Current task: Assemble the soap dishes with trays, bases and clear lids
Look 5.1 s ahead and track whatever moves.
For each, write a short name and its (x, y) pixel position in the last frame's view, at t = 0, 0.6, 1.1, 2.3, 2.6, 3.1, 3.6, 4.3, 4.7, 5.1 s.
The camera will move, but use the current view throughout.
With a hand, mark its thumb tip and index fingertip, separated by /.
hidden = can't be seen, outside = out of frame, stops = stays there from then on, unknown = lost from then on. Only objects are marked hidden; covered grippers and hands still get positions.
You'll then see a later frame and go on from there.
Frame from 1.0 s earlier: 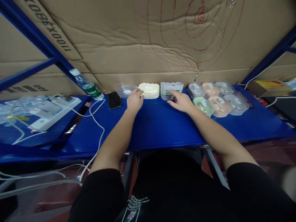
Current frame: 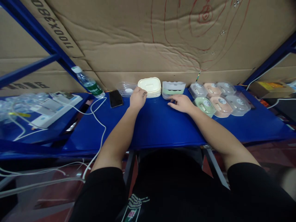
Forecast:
cream oval tray: (149, 85) (151, 85) (145, 77) (164, 112) (164, 113) stops
gray slotted soap dish base: (173, 86) (173, 86) (173, 86) (173, 86) (174, 86) (174, 84) (164, 90) (162, 100) (163, 108) (163, 112)
left hand: (145, 95)/(147, 94) (146, 95)/(146, 94) (143, 89)/(143, 89) (158, 107)/(159, 107) (158, 109)/(160, 109) (159, 109)/(160, 108) (156, 96)/(150, 83) (156, 92)/(155, 91) (161, 119)/(163, 97) (159, 123)/(164, 103)
right hand: (168, 104)/(166, 100) (169, 105)/(166, 100) (168, 106)/(165, 100) (168, 107)/(174, 108) (176, 92)/(176, 94) (181, 90)/(179, 88) (174, 94)/(173, 94) (163, 113)/(160, 93) (167, 117)/(160, 99) (169, 123)/(158, 105)

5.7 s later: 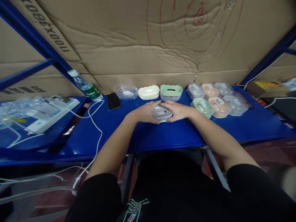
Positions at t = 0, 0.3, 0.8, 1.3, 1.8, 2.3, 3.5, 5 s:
clear lid with sticker: (126, 91) (126, 91) (126, 91) (127, 91) (126, 91) (128, 90) (157, 99) (159, 112)
left hand: (158, 122)/(162, 102) (159, 124)/(162, 102) (157, 115)/(156, 100) (127, 96)/(127, 92) (128, 95)/(128, 94) (130, 95)/(127, 93) (157, 109)/(154, 104) (156, 119)/(158, 107)
right hand: (168, 122)/(157, 104) (168, 122)/(157, 105) (164, 123)/(157, 105) (164, 123)/(157, 103) (164, 123)/(158, 103) (163, 123)/(158, 103) (163, 112)/(158, 91) (166, 121)/(156, 105)

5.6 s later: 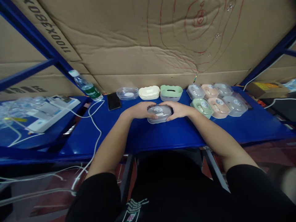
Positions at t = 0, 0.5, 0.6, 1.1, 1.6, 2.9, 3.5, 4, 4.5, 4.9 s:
gray slotted soap dish base: (159, 115) (158, 114) (158, 114) (160, 116) (167, 116) (167, 117) (170, 112) (178, 102) (179, 100) (182, 96)
clear lid with sticker: (159, 112) (158, 111) (158, 111) (160, 112) (167, 113) (167, 114) (170, 110) (178, 99) (179, 98) (182, 93)
green slotted soap dish base: (172, 91) (172, 91) (172, 91) (172, 91) (171, 91) (156, 98) (156, 97) (156, 98) (157, 100) (158, 100)
gray slotted soap dish base: (171, 97) (171, 97) (171, 97) (170, 98) (169, 98) (155, 106) (155, 107) (159, 106) stops
gray slotted soap dish base: (171, 100) (171, 100) (171, 100) (170, 100) (169, 101) hidden hidden (159, 109) stops
left hand: (158, 118)/(159, 108) (156, 118)/(158, 105) (156, 118)/(158, 106) (158, 120)/(159, 109) (166, 114)/(166, 107) (157, 108)/(147, 90) (156, 107)/(148, 92) (156, 108)/(147, 93) (157, 103)/(148, 94) (156, 102)/(150, 95)
right hand: (166, 121)/(157, 105) (165, 121)/(157, 103) (164, 120)/(156, 103) (165, 103)/(163, 96) (175, 91)/(176, 89) (165, 105)/(166, 90) (169, 118)/(165, 111) (172, 101)/(176, 97) (181, 106)/(175, 98) (176, 99)/(180, 92)

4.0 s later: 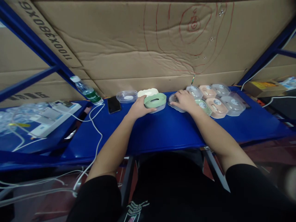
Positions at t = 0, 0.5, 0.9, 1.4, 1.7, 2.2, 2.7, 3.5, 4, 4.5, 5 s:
gray slotted soap dish base: (177, 103) (178, 102) (180, 97) stops
clear lid with sticker: (177, 101) (178, 99) (180, 95) stops
green slotted soap dish base: (155, 101) (156, 102) (157, 102) (159, 102) (162, 101) (167, 98) (167, 93) stops
cream oval tray: (148, 93) (148, 93) (148, 93) (148, 93) (148, 93) (148, 93) (148, 93) (146, 90) (149, 96) (160, 120) (161, 121)
gray slotted soap dish base: (158, 108) (158, 110) (159, 110) (161, 110) (163, 110) (166, 107) (167, 101) (165, 99) stops
gray slotted soap dish base: (158, 111) (158, 113) (159, 113) (161, 113) (163, 113) (167, 111) (167, 104) stops
left hand: (155, 110)/(147, 95) (156, 105)/(147, 96) (155, 104)/(150, 97) (156, 104)/(152, 98) (161, 108)/(155, 98) (164, 114)/(160, 98) (156, 108)/(151, 98) (145, 101)/(145, 100) (141, 96)/(141, 93) (159, 115)/(160, 115) (159, 115)/(159, 114)
right hand: (171, 103)/(175, 98) (180, 108)/(174, 99) (175, 100)/(179, 93) (174, 102)/(177, 98) (174, 106)/(175, 108) (169, 113)/(175, 111) (173, 103)/(175, 105) (168, 107)/(173, 109) (167, 98)/(166, 91) (165, 115)/(167, 114) (163, 109)/(165, 109)

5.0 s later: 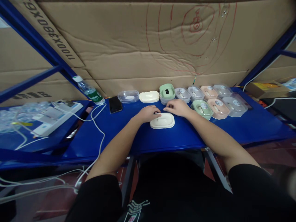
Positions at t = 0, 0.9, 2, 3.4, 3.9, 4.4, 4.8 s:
green slotted soap dish base: (167, 91) (158, 94) (163, 117) (160, 116) stops
clear lid with sticker: (128, 96) (128, 96) (128, 96) (129, 95) (151, 90) (158, 108) (160, 113)
left hand: (160, 115)/(160, 114) (162, 108)/(154, 89) (157, 128)/(164, 116) (133, 98)/(132, 96) (154, 97)/(148, 102) (146, 90)/(147, 94) (156, 107)/(155, 107)
right hand: (164, 109)/(167, 109) (169, 94)/(172, 99) (168, 127)/(157, 111) (164, 126)/(157, 105) (161, 113)/(165, 84) (165, 118)/(157, 98) (164, 121)/(156, 106)

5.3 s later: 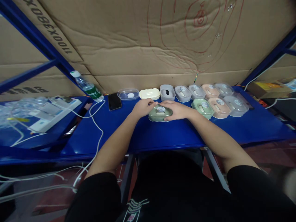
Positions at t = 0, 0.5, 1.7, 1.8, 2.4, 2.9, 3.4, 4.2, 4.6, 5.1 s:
green slotted soap dish base: (160, 114) (170, 115) (186, 114) stops
clear lid with sticker: (160, 110) (170, 112) hidden hidden (187, 108) stops
cream oval tray: (149, 93) (149, 93) (148, 93) (146, 88) (156, 111) (159, 120) stops
gray slotted soap dish base: (168, 99) (168, 99) (168, 99) (168, 99) (168, 99) (168, 99) (165, 101) (164, 104) (157, 99) (133, 105)
left hand: (157, 103)/(155, 106) (156, 104)/(153, 105) (147, 100)/(147, 98) (145, 98)/(145, 96) (155, 105)/(156, 105) (157, 114)/(157, 115) (156, 114)/(156, 114) (159, 111)/(157, 101) (160, 102)/(157, 93) (124, 97)/(126, 99)
right hand: (164, 120)/(156, 105) (165, 117)/(158, 111) (164, 109)/(164, 101) (164, 109)/(164, 100) (161, 112)/(158, 102) (165, 112)/(164, 109) (170, 103)/(168, 105) (169, 102)/(162, 98) (164, 103)/(159, 101) (167, 94)/(166, 90)

